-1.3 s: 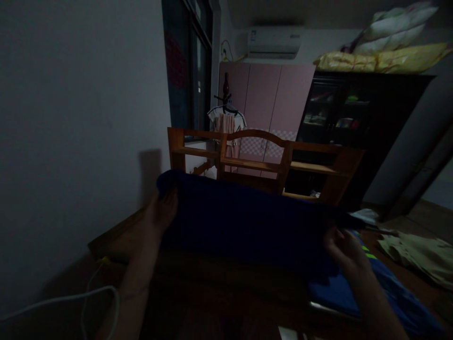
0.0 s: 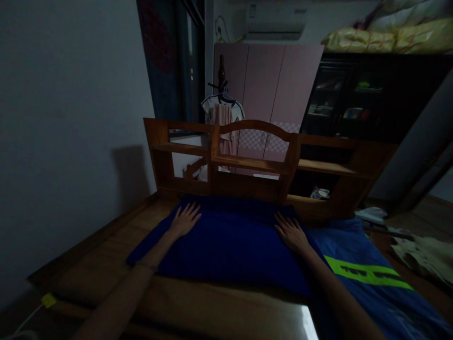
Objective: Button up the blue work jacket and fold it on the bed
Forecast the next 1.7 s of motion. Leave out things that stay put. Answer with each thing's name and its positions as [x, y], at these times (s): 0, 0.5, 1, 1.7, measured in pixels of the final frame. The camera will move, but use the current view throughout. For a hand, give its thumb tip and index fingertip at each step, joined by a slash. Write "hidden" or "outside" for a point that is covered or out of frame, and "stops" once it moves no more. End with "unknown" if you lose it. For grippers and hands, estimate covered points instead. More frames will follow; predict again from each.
left hand: [200, 217]/[200, 207] [213, 263]/[220, 242] [192, 229]/[192, 222] [242, 225]/[244, 216]
right hand: [278, 228]/[276, 215] [243, 267]/[241, 244] [299, 251]/[300, 241] [293, 238]/[295, 229]

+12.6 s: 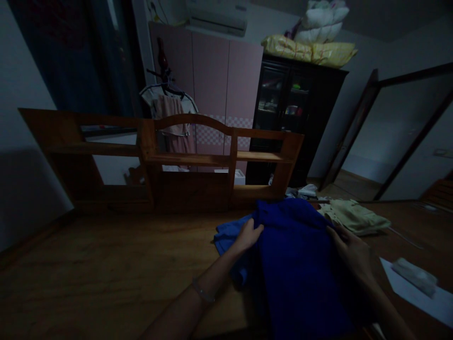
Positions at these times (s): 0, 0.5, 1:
dark blue work jacket: [301, 264] [295, 256] [292, 254]
right hand: [331, 230]/[332, 227] [320, 230]/[325, 221] [298, 260]/[297, 239]

